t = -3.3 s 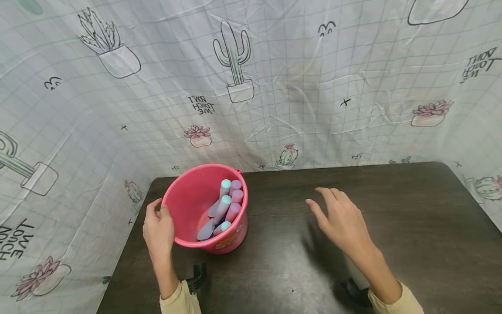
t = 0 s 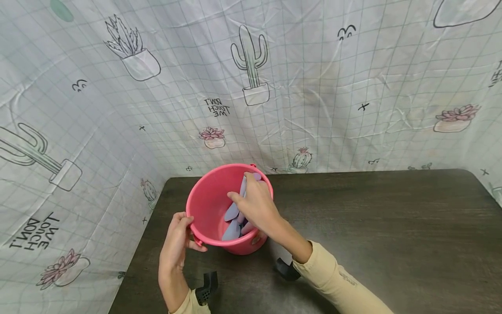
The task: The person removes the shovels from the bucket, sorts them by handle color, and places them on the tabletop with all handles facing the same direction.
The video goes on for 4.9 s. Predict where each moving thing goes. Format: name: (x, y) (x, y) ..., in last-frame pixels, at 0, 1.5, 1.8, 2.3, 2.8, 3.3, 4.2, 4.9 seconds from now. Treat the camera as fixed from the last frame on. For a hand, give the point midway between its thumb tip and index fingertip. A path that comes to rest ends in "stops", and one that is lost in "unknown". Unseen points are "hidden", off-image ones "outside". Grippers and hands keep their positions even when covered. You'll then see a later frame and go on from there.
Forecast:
light blue toy shovel: (238, 220) (235, 219) (238, 216) (237, 210) (234, 208) (232, 207) (242, 176) (277, 166)
right hand: (244, 184) (243, 190) (244, 191) (242, 192) (235, 199) (232, 201) (255, 166) (307, 150)

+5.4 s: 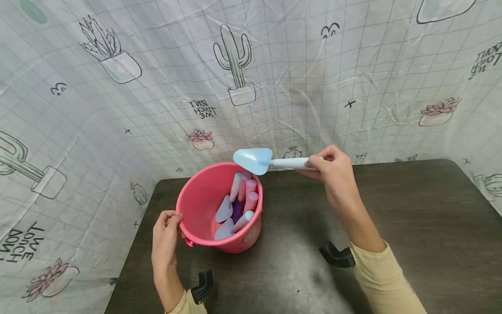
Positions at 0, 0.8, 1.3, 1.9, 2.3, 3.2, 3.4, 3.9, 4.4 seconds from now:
light blue toy shovel: (276, 163) (298, 176) (308, 181) (304, 187) (302, 194) stops
right hand: (320, 163) (313, 182) (315, 183) (313, 190) (313, 195) (315, 201) stops

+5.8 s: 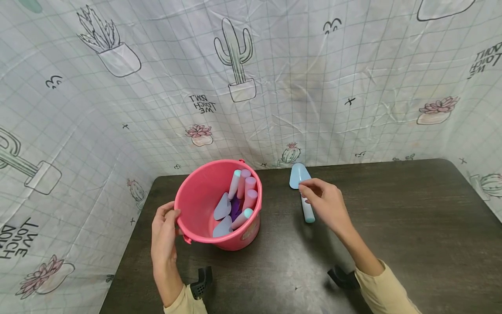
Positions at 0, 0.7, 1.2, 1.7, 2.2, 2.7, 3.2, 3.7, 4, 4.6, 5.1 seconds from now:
pink plastic bucket: (219, 204) (220, 206) (221, 209) (222, 211) (224, 217) stops
light blue toy shovel: (231, 195) (231, 195) (231, 195) (231, 195) (231, 195) (231, 195) (231, 195) (231, 195) (231, 195) (222, 214) (222, 215)
left hand: (187, 205) (189, 207) (189, 208) (186, 206) (195, 207) (194, 212) stops
right hand: (307, 186) (297, 188) (289, 196) (286, 198) (276, 193) (267, 194) (253, 198) (236, 197) (236, 203) (229, 199) (227, 195)

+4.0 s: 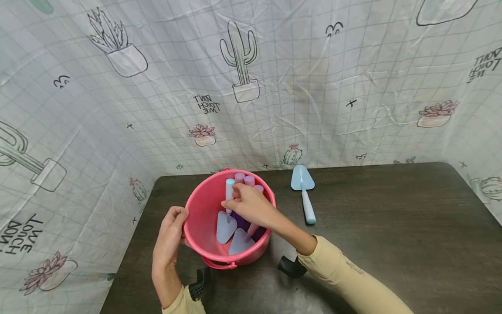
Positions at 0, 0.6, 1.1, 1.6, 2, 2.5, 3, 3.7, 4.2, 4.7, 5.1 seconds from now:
light blue toy shovel: (228, 211) (227, 211) (226, 211) (225, 211) (224, 212) (221, 215) (223, 215) (231, 206) (233, 206) (235, 202) (238, 188)
right hand: (239, 202) (232, 198) (230, 194) (228, 190) (228, 188) (223, 200) (229, 194) (249, 192) (261, 190) (265, 187) (279, 183)

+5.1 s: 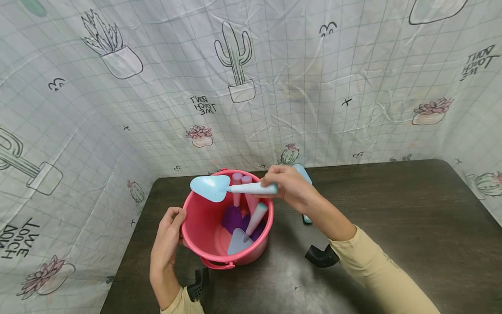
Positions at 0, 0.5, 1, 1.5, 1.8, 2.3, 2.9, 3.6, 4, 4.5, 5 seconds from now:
light blue toy shovel: (235, 188) (241, 176) (258, 172) (269, 167) (274, 166) (289, 162) (309, 160) (316, 165) (321, 170) (327, 175) (329, 181)
right hand: (275, 183) (268, 183) (273, 184) (286, 178) (290, 176) (304, 172) (324, 171) (333, 175) (336, 180) (339, 185) (339, 190)

